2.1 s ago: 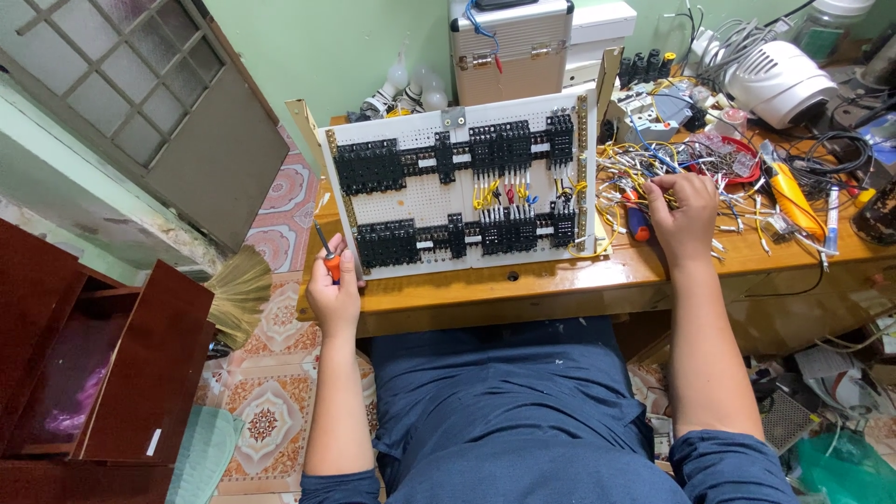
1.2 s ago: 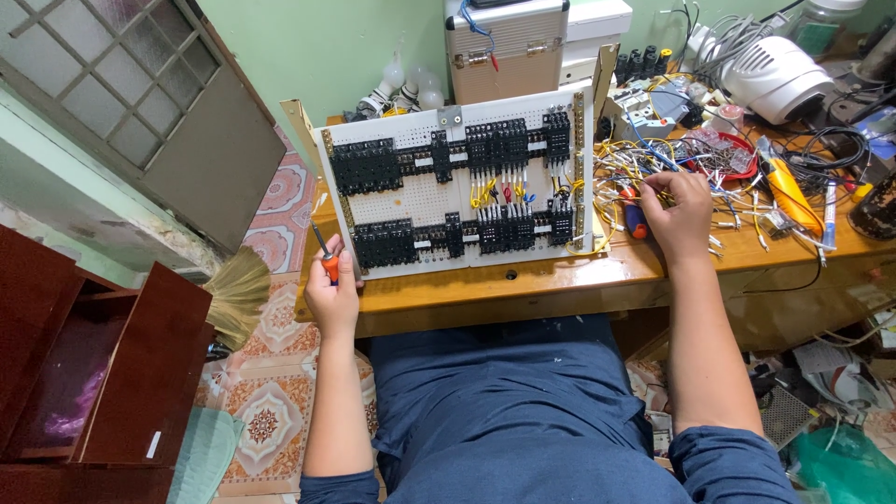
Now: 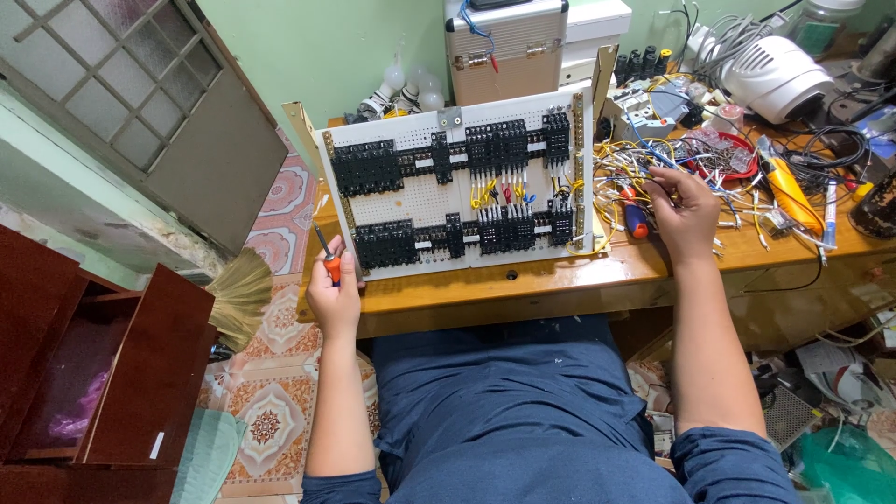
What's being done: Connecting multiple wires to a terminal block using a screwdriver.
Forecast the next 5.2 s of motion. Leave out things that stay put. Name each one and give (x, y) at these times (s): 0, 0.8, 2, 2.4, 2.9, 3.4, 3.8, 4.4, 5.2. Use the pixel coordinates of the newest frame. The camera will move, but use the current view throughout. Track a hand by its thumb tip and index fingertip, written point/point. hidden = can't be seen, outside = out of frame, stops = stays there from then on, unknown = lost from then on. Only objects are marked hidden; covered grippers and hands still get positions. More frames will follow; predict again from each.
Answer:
right hand: (643, 183)/(650, 169) (645, 185)/(651, 171) (644, 194)/(647, 180) (662, 181)/(675, 149) (637, 178)/(659, 158) (559, 169)/(564, 171) (556, 169)/(559, 170) (546, 172)/(547, 171) (547, 174)/(543, 176)

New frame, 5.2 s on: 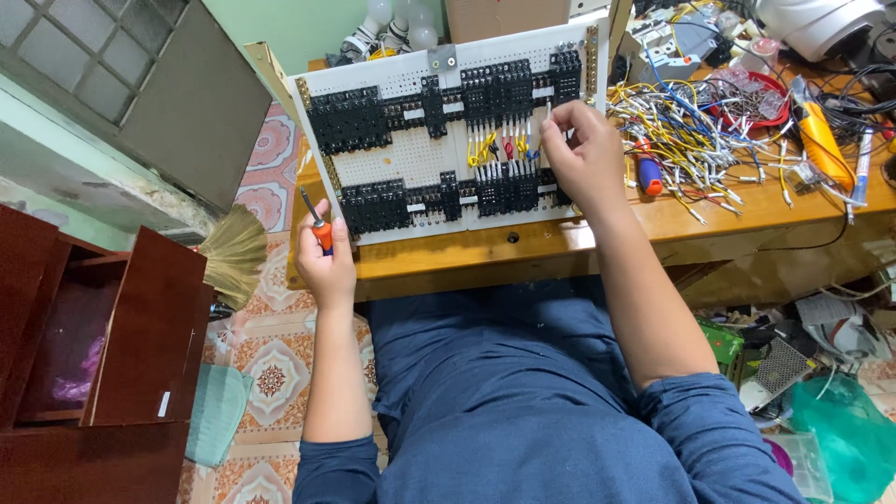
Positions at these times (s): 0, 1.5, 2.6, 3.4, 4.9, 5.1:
orange and blue screwdriver: (322, 231) (494, 91) hidden hidden (535, 101) (536, 99)
short yellow wire with white ferrules: (549, 118) (540, 122) (555, 145) hidden hidden (533, 122)
left hand: (336, 221)/(324, 205) (515, 110)/(503, 59) (535, 122)/(557, 93) (555, 123)/(549, 128) (546, 109)/(547, 30) (529, 118)/(553, 25)
right hand: (550, 123)/(546, 126) (539, 126)/(537, 132) (537, 128)/(539, 141) (539, 136)/(546, 148) (540, 121)/(537, 134) (535, 124)/(536, 137)

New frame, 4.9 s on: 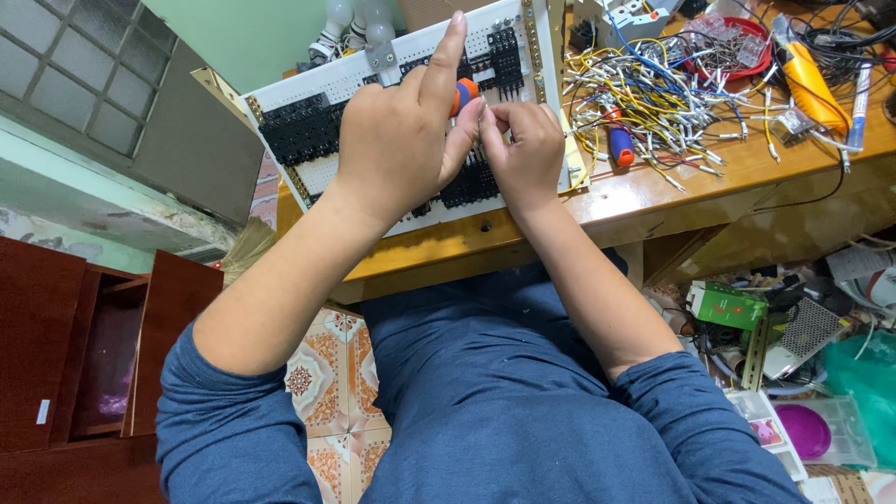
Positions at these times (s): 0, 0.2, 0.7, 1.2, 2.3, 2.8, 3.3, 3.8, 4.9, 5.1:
left hand: (480, 100)/(458, 22) (464, 112)/(460, 17) (496, 107)/(498, 58) (484, 120)/(484, 11) (519, 102)/(462, 53) (504, 107)/(520, 19) (488, 106)/(489, 34) (482, 96)/(476, 20) (460, 101)/(486, 61) (469, 103)/(491, 73)

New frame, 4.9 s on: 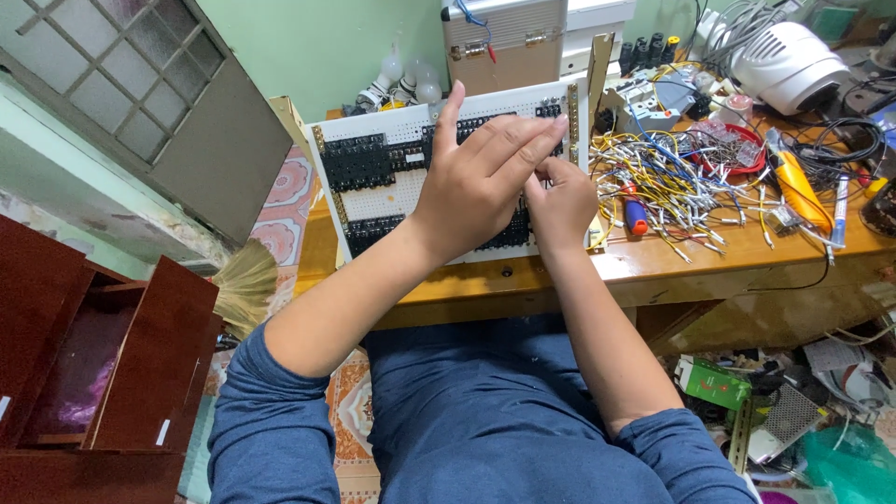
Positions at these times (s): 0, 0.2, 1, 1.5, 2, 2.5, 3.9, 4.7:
orange and blue screwdriver: (528, 145) (528, 144) (535, 146) (532, 149) (528, 151) hidden (475, 188) (471, 184)
left hand: (531, 154)/(561, 125) (537, 157)/(561, 135) (519, 161)/(555, 142) (522, 155)/(553, 132) (538, 173)/(552, 154) (537, 168)/(545, 143) (469, 197)/(470, 181) (466, 194)/(470, 179)
right hand: (531, 171)/(529, 181) (537, 172)/(532, 188) (532, 166)/(538, 191) (529, 168)/(528, 183) (544, 190)/(536, 193) (529, 202)/(525, 175) (543, 192)/(541, 185) (536, 177)/(538, 177)

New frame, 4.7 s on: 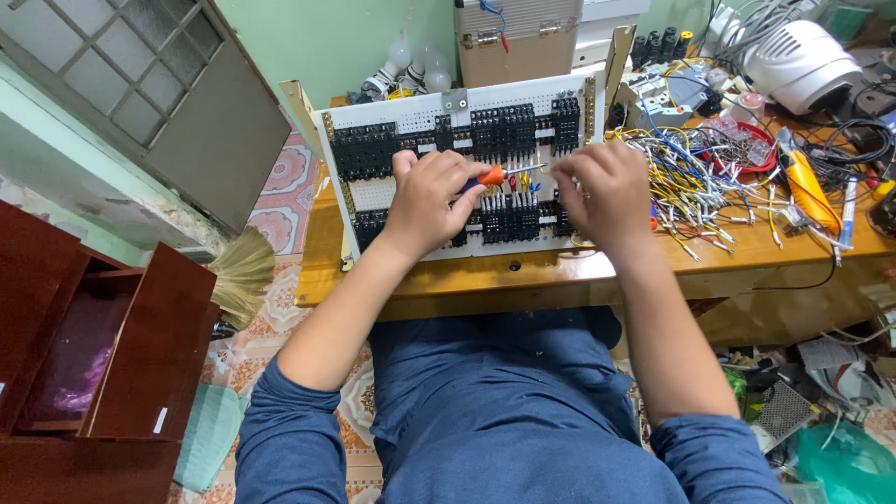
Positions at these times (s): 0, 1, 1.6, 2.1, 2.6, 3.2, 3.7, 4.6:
orange and blue screwdriver: (490, 176) (484, 166) (484, 167) (486, 170) (490, 174) (478, 203) (448, 282) (467, 293)
short yellow wire with white ferrules: (554, 174) (545, 156) (545, 150) (541, 155) (542, 169) (549, 172) (547, 177) (549, 181)
left hand: (485, 187)/(489, 172) (479, 176)/(483, 163) (478, 177)/(482, 161) (481, 179)/(487, 165) (483, 183)/(490, 169) (459, 220)/(480, 216) (442, 298)/(441, 290) (463, 305)/(459, 287)
right hand: (555, 171)/(557, 171) (549, 149)/(546, 144) (549, 132)/(542, 133) (544, 143)/(544, 141) (549, 187)/(547, 175) (545, 189)/(551, 171) (549, 198)/(550, 180) (556, 203)/(560, 201)

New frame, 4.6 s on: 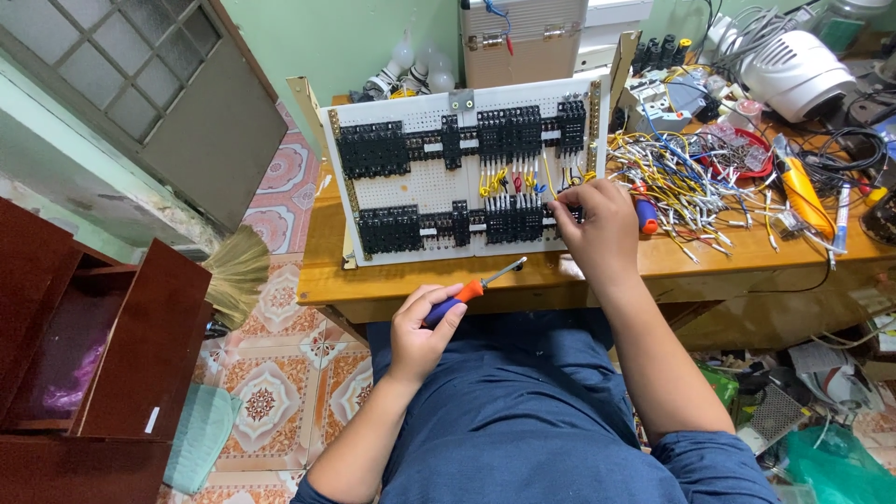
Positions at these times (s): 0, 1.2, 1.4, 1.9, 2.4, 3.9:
orange and blue screwdriver: (469, 291) (505, 184) (504, 192) (489, 215) (463, 260) (462, 279)
left hand: (465, 303)/(461, 285) (497, 202)/(502, 191) (496, 210)/(500, 206) (483, 237)/(490, 233) (457, 279)/(460, 275) (455, 298)/(456, 292)
right hand: (557, 203)/(561, 202) (557, 196)/(559, 188) (552, 191)/(554, 185) (552, 195)/(555, 185) (559, 204)/(554, 184) (558, 204)/(576, 179)

